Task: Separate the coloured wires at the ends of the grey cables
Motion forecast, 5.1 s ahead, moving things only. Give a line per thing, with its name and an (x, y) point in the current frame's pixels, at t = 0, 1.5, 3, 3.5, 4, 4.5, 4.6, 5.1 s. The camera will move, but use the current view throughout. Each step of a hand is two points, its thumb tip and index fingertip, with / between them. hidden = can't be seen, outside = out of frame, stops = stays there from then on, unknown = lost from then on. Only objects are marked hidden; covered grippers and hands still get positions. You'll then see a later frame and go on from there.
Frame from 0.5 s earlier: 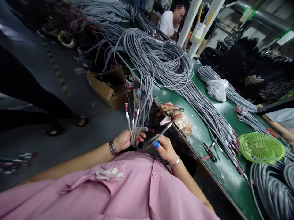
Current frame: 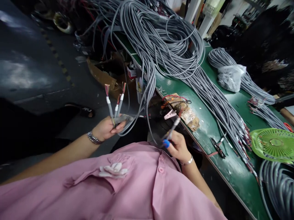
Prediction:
bunch of grey cables with coloured wire ends: hidden (149, 121) (147, 118) (154, 115) (155, 116) (150, 116) (150, 116) (153, 114)
grey cable with coloured wire ends: (173, 129) (157, 131) (159, 128) (162, 125) (162, 126) (161, 126) (160, 126) (162, 123)
right hand: (164, 142)/(163, 144) (161, 129)/(162, 130) (174, 126)/(167, 127) (176, 114)/(168, 115) (177, 112)/(170, 114) (176, 114)/(169, 114) (176, 114)/(169, 114) (177, 111)/(168, 113)

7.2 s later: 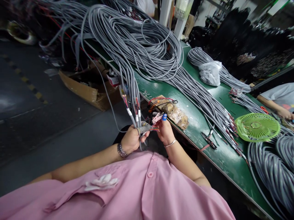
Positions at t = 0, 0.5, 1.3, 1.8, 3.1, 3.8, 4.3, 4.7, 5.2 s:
bunch of grey cables with coloured wire ends: (136, 120) (136, 122) (134, 122) (133, 126) (132, 125) (132, 126) (132, 126) (132, 126) (129, 124)
left hand: (149, 126)/(147, 130) (149, 128)/(146, 133) (147, 126)/(146, 130) (146, 130)/(144, 135) (145, 131)/(144, 135) (145, 132)/(145, 134) (145, 132)/(145, 134) (145, 131)/(145, 133) (144, 128)/(143, 131)
right hand: (165, 115)/(156, 119) (168, 114)/(157, 118) (161, 113)/(155, 117) (160, 120)/(153, 125) (150, 129)/(152, 131) (148, 128)/(150, 129) (149, 128)/(150, 129) (148, 128)/(151, 130) (164, 118)/(157, 123)

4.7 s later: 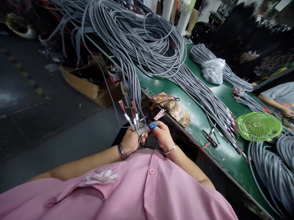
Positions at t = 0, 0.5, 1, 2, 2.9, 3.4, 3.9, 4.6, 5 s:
bunch of grey cables with coloured wire ends: (134, 123) (132, 120) (139, 116) (137, 118) (134, 119) (136, 118) (135, 122) (137, 122) (142, 125)
grey cable with coloured wire ends: (148, 128) (148, 125) (153, 123) (152, 124) (150, 123) (151, 123) (150, 128) (151, 129) (151, 132)
left hand: (147, 128)/(147, 130) (146, 125)/(145, 128) (151, 123)/(150, 126) (150, 124)/(149, 128) (149, 123)/(146, 126) (150, 123)/(148, 126) (149, 128)/(148, 132) (150, 129)/(148, 132) (153, 134)/(150, 137)
right hand: (150, 125)/(152, 127) (166, 116)/(158, 120) (167, 111)/(158, 116) (165, 111)/(157, 115) (164, 113)/(158, 114) (164, 112)/(158, 115) (156, 126)/(156, 126) (154, 129)/(154, 128) (150, 127)/(152, 128)

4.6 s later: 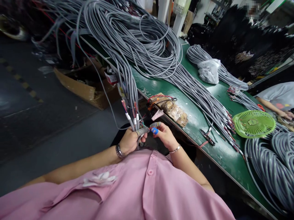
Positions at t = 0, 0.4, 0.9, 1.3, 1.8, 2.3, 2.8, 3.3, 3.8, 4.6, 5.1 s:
bunch of grey cables with coloured wire ends: (134, 123) (140, 125) (134, 123) (130, 121) (137, 117) (140, 118) (133, 120) (135, 119) (131, 120) (135, 118) (133, 122)
grey cable with coloured wire ends: (148, 129) (148, 132) (147, 128) (145, 126) (149, 123) (150, 123) (147, 124) (148, 122) (147, 124) (148, 121) (147, 126)
left hand: (148, 129)/(146, 132) (150, 134)/(148, 137) (147, 129)/(146, 133) (145, 127)/(144, 130) (150, 124)/(149, 128) (152, 125)/(151, 129) (148, 126)/(147, 128) (149, 124)/(149, 127) (146, 125)/(146, 127) (149, 123)/(148, 126) (147, 128)/(146, 132)
right hand: (151, 129)/(152, 128) (148, 127)/(150, 129) (150, 126)/(152, 128) (159, 120)/(156, 125) (162, 114)/(159, 119) (163, 110)/(157, 115) (163, 113)/(157, 115) (164, 110)/(156, 114) (165, 111)/(156, 115) (161, 112)/(157, 115) (158, 120)/(153, 125)

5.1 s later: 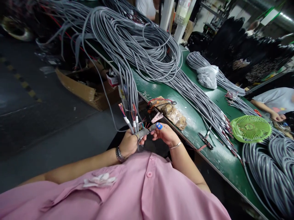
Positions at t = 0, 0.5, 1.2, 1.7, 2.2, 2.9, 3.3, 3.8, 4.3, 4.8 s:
bunch of grey cables with coloured wire ends: (133, 125) (136, 125) (135, 126) (132, 124) (137, 119) (134, 123) (134, 121) (136, 120) (137, 124) (130, 121)
left hand: (146, 131)/(145, 134) (148, 132)/(147, 136) (148, 133)/(146, 137) (145, 130)/(145, 133) (149, 127)/(149, 130) (148, 129)/(147, 131) (148, 126)/(148, 128) (150, 126)/(148, 130) (149, 130)/(148, 133) (142, 126)/(147, 129)
right hand: (157, 123)/(153, 128) (154, 127)/(153, 130) (149, 129)/(150, 130) (156, 124)/(155, 126) (163, 116)/(157, 120) (165, 114)/(156, 119) (162, 115)/(157, 119) (162, 112)/(156, 115) (165, 117)/(157, 121) (161, 128)/(158, 127)

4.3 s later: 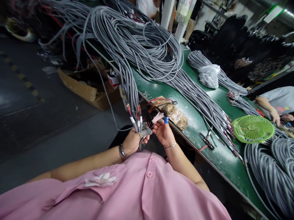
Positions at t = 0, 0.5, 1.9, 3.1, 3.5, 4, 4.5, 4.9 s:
bunch of grey cables with coloured wire ends: (137, 124) (131, 122) (128, 126) (137, 127) (139, 127) (129, 125) (129, 124) (133, 126)
grey cable with coloured wire ends: hidden hidden (151, 136) (149, 134) (148, 134) (144, 130) (145, 130) (146, 132)
left hand: (150, 131)/(149, 133) (143, 126)/(147, 129) (143, 133)/(148, 132) (149, 137)/(146, 142) (150, 138)/(145, 144) (145, 132)/(143, 136) (145, 131)/(142, 135) (147, 134)/(145, 138)
right hand: (166, 117)/(157, 121) (162, 128)/(159, 127) (152, 134)/(149, 139) (150, 134)/(152, 134) (149, 133)/(151, 132) (149, 132)/(150, 132) (148, 133)/(149, 132) (150, 130)/(150, 131)

